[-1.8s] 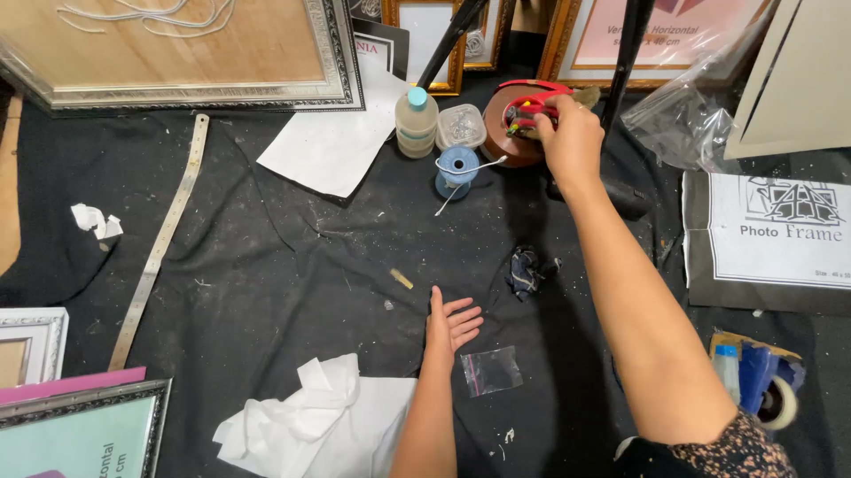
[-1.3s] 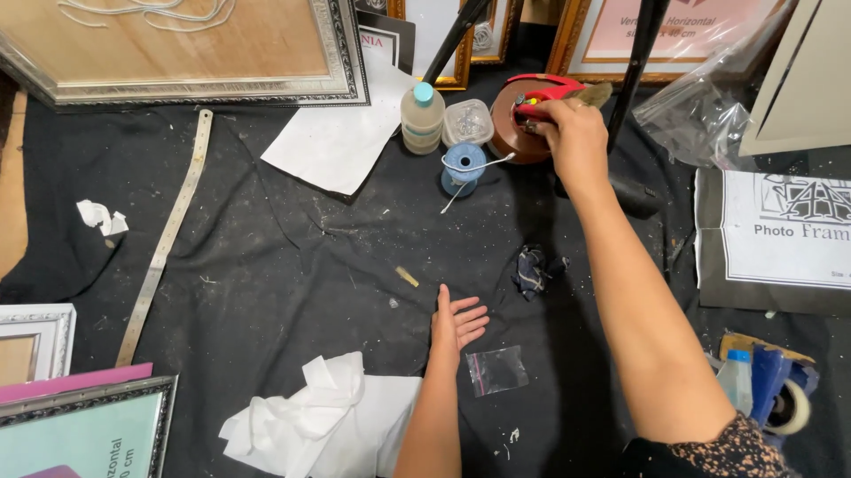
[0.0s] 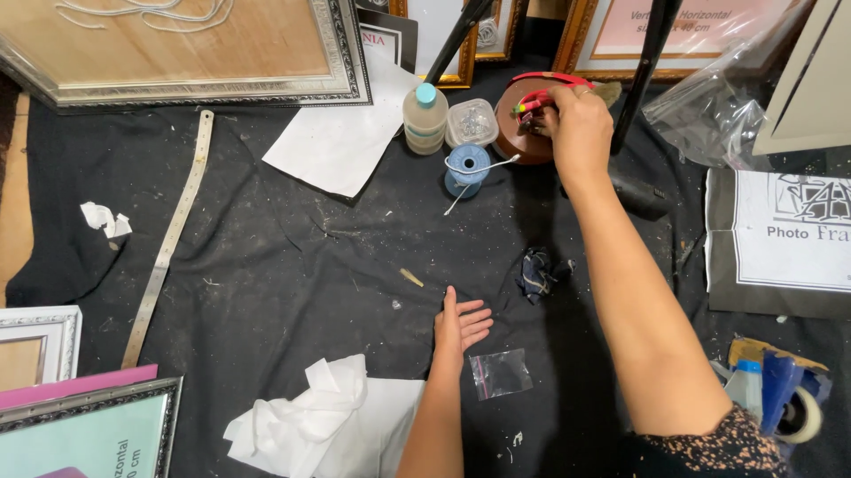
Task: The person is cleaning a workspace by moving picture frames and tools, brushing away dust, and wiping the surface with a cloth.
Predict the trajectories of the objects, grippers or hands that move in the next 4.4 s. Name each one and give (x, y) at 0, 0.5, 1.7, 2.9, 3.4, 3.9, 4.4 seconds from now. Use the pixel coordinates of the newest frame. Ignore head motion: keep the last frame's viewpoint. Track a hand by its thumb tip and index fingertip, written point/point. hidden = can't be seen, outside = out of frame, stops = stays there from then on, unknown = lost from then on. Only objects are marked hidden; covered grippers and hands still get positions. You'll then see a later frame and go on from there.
red utility knife: (537, 101) (522, 132) (505, 146) (505, 146) (488, 192) (556, 81) (542, 93)
wooden paintbrush with red tip: (605, 93) (605, 93) (605, 93) (500, 281) (491, 262) stops
left hand: (449, 285)/(481, 302) (449, 286)/(481, 302) (454, 287)/(474, 298) (471, 272)/(463, 244) (468, 264)/(458, 242) stops
right hand: (549, 115)/(551, 95) (532, 144)/(527, 130) (629, 73)/(630, 78) (535, 240)/(536, 229) (489, 208)/(499, 197) (577, 88)/(577, 68) (561, 91)/(575, 52)

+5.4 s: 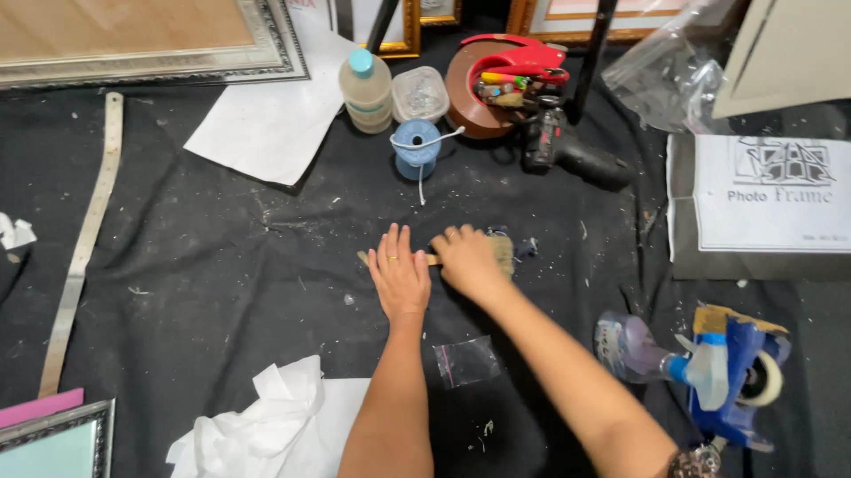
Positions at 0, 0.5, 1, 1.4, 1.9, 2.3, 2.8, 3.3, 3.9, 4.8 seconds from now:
wooden paintbrush with red tip: (459, 256) (564, 366) (580, 428) (574, 433) stops
spray bottle with blue nozzle: (652, 356) (652, 356) (652, 356) (671, 333) (611, 397) (520, 408) stops
blue tape dispenser: (738, 376) (738, 376) (738, 376) (738, 376) (749, 356) (665, 346) (607, 335) stops
black and white Photo Frame sheet: (765, 203) (765, 203) (765, 203) (765, 203) (765, 203) (765, 203) (765, 203) (803, 215) outside (567, 289)
crumpled navy striped rag: (515, 247) (515, 247) (459, 289) (437, 293) stops
left hand: (421, 251)/(407, 228) (460, 250)/(452, 225) (475, 323)/(479, 297) (673, 357)/(663, 319) (631, 437)/(616, 389) (535, 356)/(531, 322) (542, 327)/(535, 300) (541, 330)/(536, 305) (517, 335)/(511, 317) (503, 294)/(493, 291)
right hand: (449, 262)/(441, 246) (556, 372)/(551, 364) (593, 417)/(593, 403) (674, 424)/(706, 420) (721, 382)/(765, 393) (671, 387)/(702, 385) (738, 257)/(726, 259) (764, 268)/(761, 273) outside (631, 316)/(634, 290)

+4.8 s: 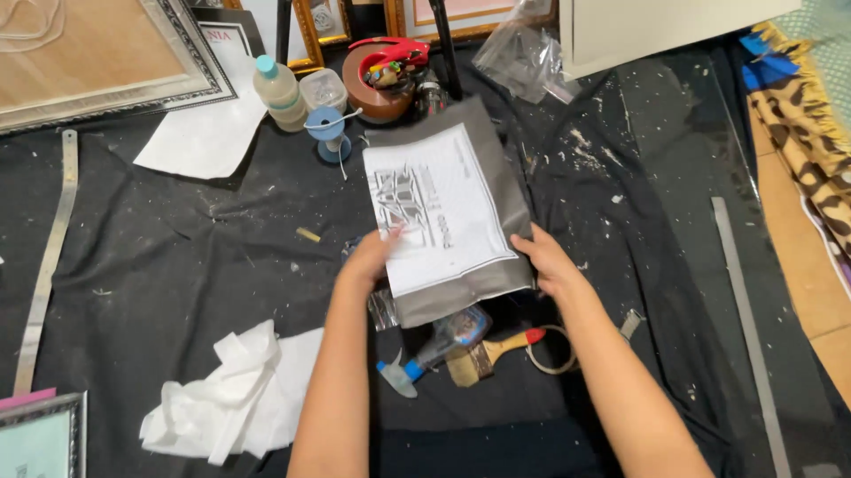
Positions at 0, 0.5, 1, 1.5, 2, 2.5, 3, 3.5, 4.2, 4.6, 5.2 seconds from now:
black and white Photo Frame sheet: (445, 212) (421, 196) (428, 203) (415, 200) (391, 234) (288, 276) (263, 302) (369, 312) (405, 328) (380, 335) (298, 387)
red tulip poster with cream back: (665, 29) (665, 29) (600, 2) (636, 3) (710, 207) (627, 227) (407, 325) (371, 325) (407, 357) (351, 384) outside
left hand: (403, 230)/(402, 237) (400, 242)/(382, 239) (398, 244)/(378, 240) (391, 241)/(371, 237) (348, 272)/(343, 260) (278, 365)/(270, 355) (278, 381)/(270, 372) (352, 373)/(316, 376) (347, 381)/(359, 364) (323, 412)/(323, 395) outside/(221, 455)
right hand: (512, 236)/(514, 219) (559, 110)/(559, 101) (558, 52)/(579, 44) (648, 91)/(658, 76) (729, 299)/(739, 289) (642, 309)/(677, 283) (448, 376)/(460, 359) (448, 359)/(460, 361) (516, 374)/(512, 353) (494, 363)/(502, 339) (367, 313)/(389, 229)

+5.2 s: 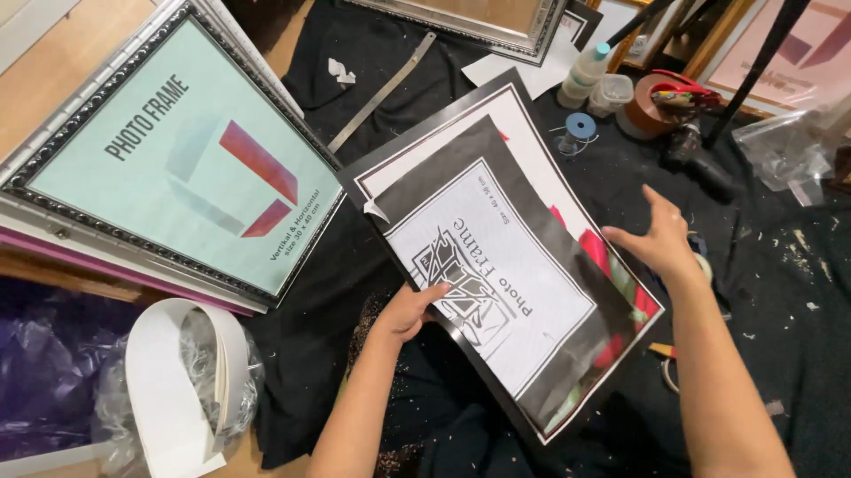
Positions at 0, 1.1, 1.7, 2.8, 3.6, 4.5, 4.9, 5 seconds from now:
wooden paintbrush with red tip: (661, 349) (661, 349) (661, 349) (661, 349) (661, 349) (661, 349) (611, 340) (610, 343)
black and white Photo Frame sheet: (495, 266) (157, 242) (141, 244) (211, 254) stops
red tulip poster with cream back: (505, 246) (135, 205) (114, 210) (258, 215) stops
crumpled white cloth: (424, 252) (424, 252) (424, 252) (429, 245) (436, 247) (447, 251) (411, 233) (412, 239)
crumpled navy striped rag: (547, 215) (547, 215) (547, 215) (547, 215) (547, 215) (537, 280) (543, 275) (543, 275)
left hand: (451, 293)/(440, 269) (106, 289)/(85, 287) (112, 298)/(38, 330) (444, 259)/(422, 208) (420, 236)/(416, 216) (444, 259)/(448, 247) (443, 240)/(452, 225) (478, 240)/(485, 239)
right hand: (605, 232)/(646, 191) (285, 183)/(286, 164) (313, 232)/(313, 219) (452, 266)/(459, 255) (573, 265)/(572, 260) (534, 297)/(528, 278) (642, 348)/(643, 341) (642, 353)/(641, 348)

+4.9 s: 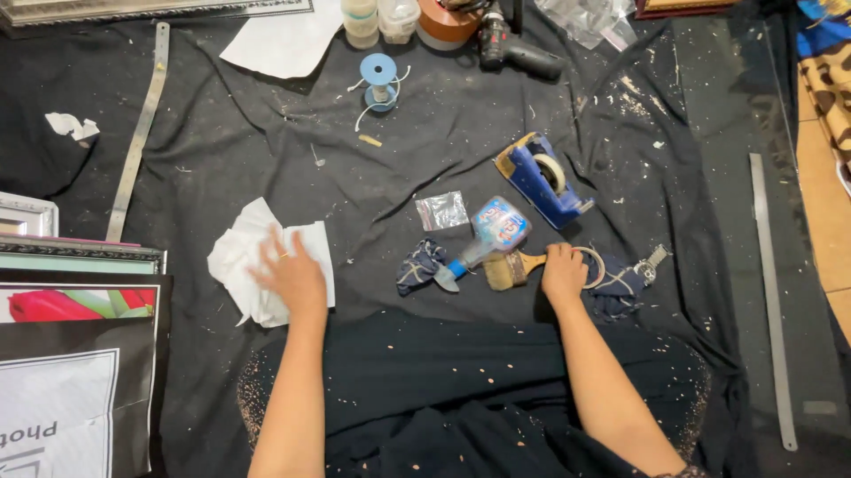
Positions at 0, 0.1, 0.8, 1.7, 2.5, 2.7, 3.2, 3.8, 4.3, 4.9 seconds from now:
wooden paintbrush with red tip: (521, 266) (522, 268) (529, 283) (532, 263) (532, 263) (532, 263) (532, 263) (532, 263) (518, 262) (489, 296)
spray bottle with blue nozzle: (487, 236) (487, 236) (446, 238) (448, 237) (448, 237) (448, 237) (448, 237) (448, 237) (433, 236) (410, 217)
left hand: (306, 258)/(305, 239) (340, 244)/(346, 239) (423, 285)/(413, 269) (500, 274)/(497, 252) (507, 277)/(502, 254) (554, 313)/(567, 292) (553, 338)/(565, 317) (515, 292)/(516, 285) (427, 274)/(413, 250) (399, 254)/(387, 227)
right hand: (550, 259)/(549, 251) (553, 263)/(551, 258) (533, 263)/(532, 265) (639, 256)/(658, 240) (712, 267)/(720, 257) (652, 325)/(680, 305) (671, 327)/(704, 307) (685, 289)/(695, 289) (488, 293)/(504, 259) (490, 258)/(516, 258)

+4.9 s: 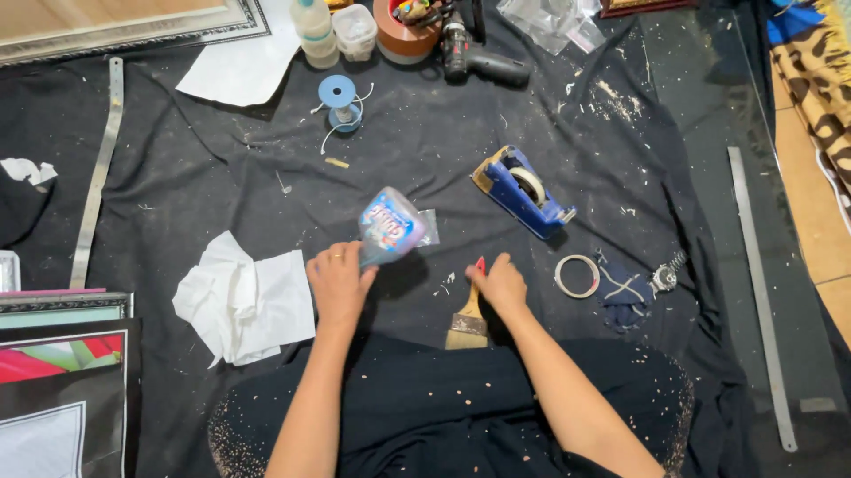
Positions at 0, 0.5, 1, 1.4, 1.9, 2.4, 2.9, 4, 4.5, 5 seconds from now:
wooden paintbrush with red tip: (471, 311) (507, 182) (564, 81) (436, 65) (362, 125) (329, 190) (339, 202) stops
spray bottle with blue nozzle: (383, 234) (320, 261) stops
blue tape dispenser: (523, 193) (523, 193) (523, 193) (523, 193) (523, 193) (523, 193) (523, 193) (518, 188) (480, 165) (325, 58)
blue spool of white string: (340, 102) (340, 102) (340, 102) (340, 102) (340, 102) (340, 102) (339, 98) (375, 43) stops
small clear zip bag: (423, 228) (423, 228) (416, 228) (409, 232) (408, 233) hidden hidden (402, 239) stops
left hand: (374, 274)/(358, 248) (396, 251)/(386, 221) (454, 232)/(445, 211) (450, 234)/(439, 217) (450, 235)/(437, 219) (435, 240)/(423, 233) (407, 241)/(389, 223) stops
right hand: (471, 269)/(498, 267) (537, 170)/(539, 169) (574, 89)/(584, 92) (445, 83)/(447, 74) (380, 123)/(378, 119) (347, 210)/(339, 203) (338, 116)/(347, 95) (535, 222)/(552, 193) (497, 196)/(523, 179) (360, 86)/(363, 52)

